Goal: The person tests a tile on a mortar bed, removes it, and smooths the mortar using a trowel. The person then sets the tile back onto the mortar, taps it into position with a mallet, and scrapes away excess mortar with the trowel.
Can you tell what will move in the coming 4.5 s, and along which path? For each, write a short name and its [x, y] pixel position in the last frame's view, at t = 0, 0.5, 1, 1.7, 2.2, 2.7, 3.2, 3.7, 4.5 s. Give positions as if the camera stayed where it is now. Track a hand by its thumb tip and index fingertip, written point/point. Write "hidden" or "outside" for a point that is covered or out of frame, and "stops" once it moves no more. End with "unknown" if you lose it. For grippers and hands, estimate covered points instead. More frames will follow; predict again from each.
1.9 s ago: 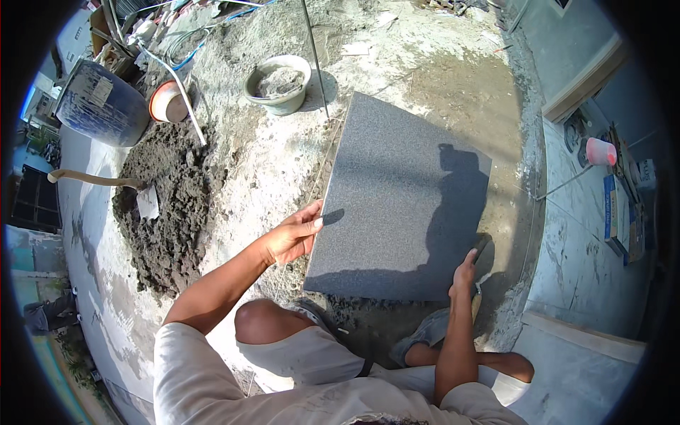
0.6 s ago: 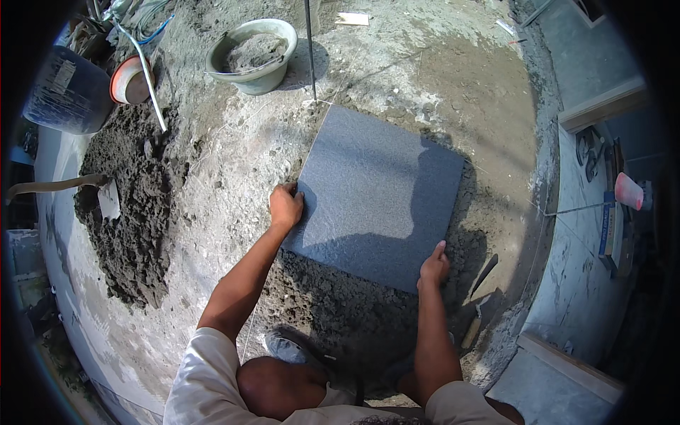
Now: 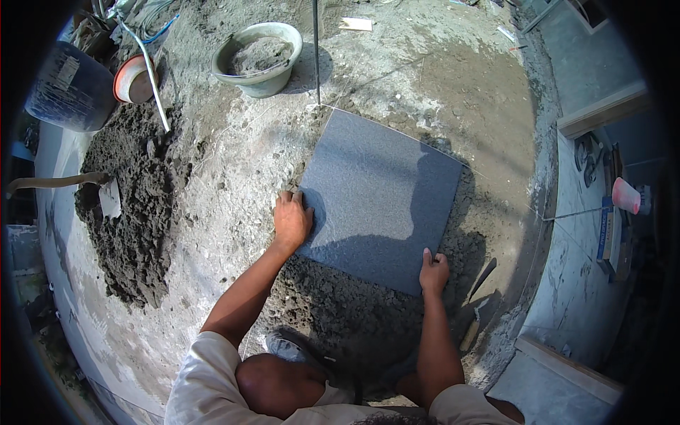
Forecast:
left hand: [310, 211]/[300, 198] [316, 219]/[305, 201] [309, 218]/[299, 197] [319, 235]/[309, 211] [331, 247]/[321, 224] [331, 253]/[320, 229] [335, 258]/[319, 229] [329, 267]/[314, 229] unknown
right hand: [426, 251]/[431, 260] [426, 255]/[438, 257] [420, 258]/[431, 258] [422, 255]/[438, 255] [339, 160]/[361, 125] [312, 158]/[327, 129] [321, 153]/[339, 128] [397, 205]/[420, 192] [352, 201]/[373, 178]

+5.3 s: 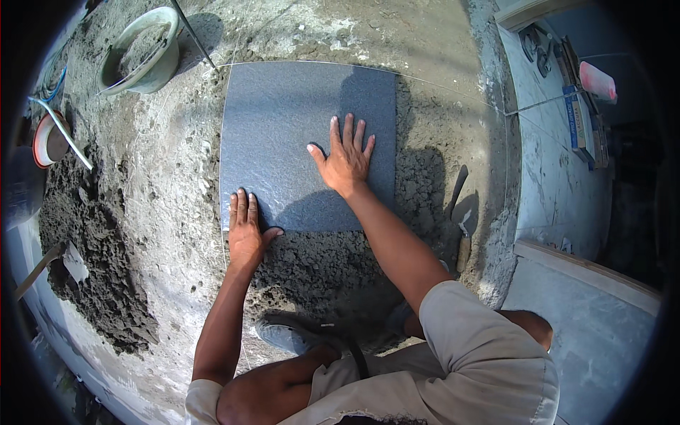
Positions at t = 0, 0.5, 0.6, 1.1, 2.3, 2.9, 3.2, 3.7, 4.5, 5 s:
left hand: [280, 232]/[248, 193] [289, 225]/[256, 195] [288, 225]/[255, 199] [292, 226]/[263, 203] [284, 226]/[255, 201] [280, 223]/[259, 201] [276, 230]/[256, 208] [270, 224]/[256, 207] [234, 206]/[225, 211] [225, 210]/[221, 213]
right hand: [313, 147]/[339, 119] [350, 119]/[387, 98] [358, 129]/[391, 108] [247, 172]/[245, 139] [370, 174]/[400, 155] [245, 168]/[244, 135] [226, 161]/[231, 117] [234, 178]/[232, 140] [278, 157]/[295, 118] [300, 149]/[326, 116]

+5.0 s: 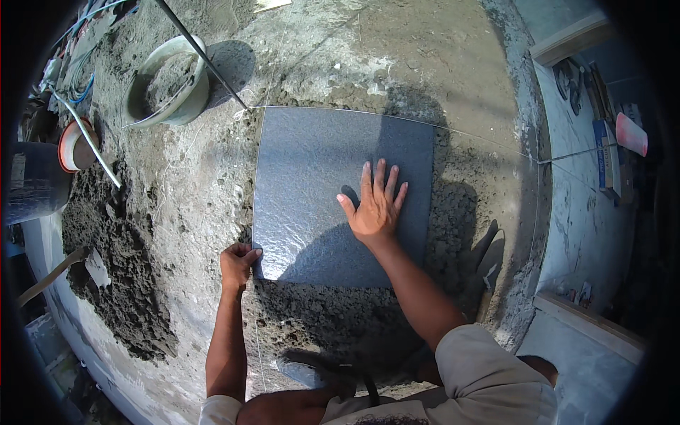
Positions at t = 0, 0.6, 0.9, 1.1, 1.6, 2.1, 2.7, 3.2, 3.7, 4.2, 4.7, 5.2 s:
square grey floor tile: [340, 195] [340, 195] [340, 195] [340, 195] [342, 203] [341, 206] [352, 217] [511, 306] [547, 342] [530, 331] [522, 327] [533, 322]
left hand: [257, 252]/[253, 254] [249, 261]/[232, 254] [246, 264]/[229, 257] [245, 232]/[231, 233] [264, 216]/[253, 217] [267, 207]/[258, 211] [260, 208]/[256, 210] [318, 316]/[309, 296] [249, 328]/[243, 297] [260, 340]/[250, 309] [277, 356]/[261, 327] [206, 400]/[185, 366]
right hand: [335, 206]/[363, 172] [402, 216]/[426, 202] [417, 256]/[436, 239] [415, 237]/[433, 229] [409, 217]/[433, 220] [408, 212]/[433, 217] [446, 213]/[437, 227] [583, 341]/[574, 349] [570, 361]/[567, 370] [556, 348]/[559, 351] [550, 349]/[566, 349] [509, 333]/[528, 319]

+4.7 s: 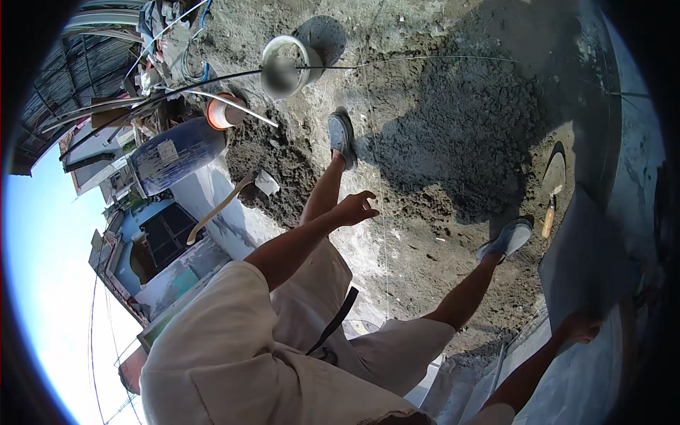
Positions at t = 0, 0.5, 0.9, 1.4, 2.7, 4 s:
steel trowel with wooden handle: [554, 191] [554, 191] [550, 187] [405, 223] [303, 170] [299, 171]
left hand: [378, 215]/[374, 199] [336, 239]/[328, 221] [330, 300]/[318, 281] [300, 282]/[295, 271] [206, 263]/[206, 261] [202, 247]/[202, 246]
right hand: [591, 304]/[602, 317] [554, 255]/[574, 252] [541, 207]/[552, 204] [405, 252]/[415, 233] [304, 184]/[304, 176] [296, 186]/[294, 180]

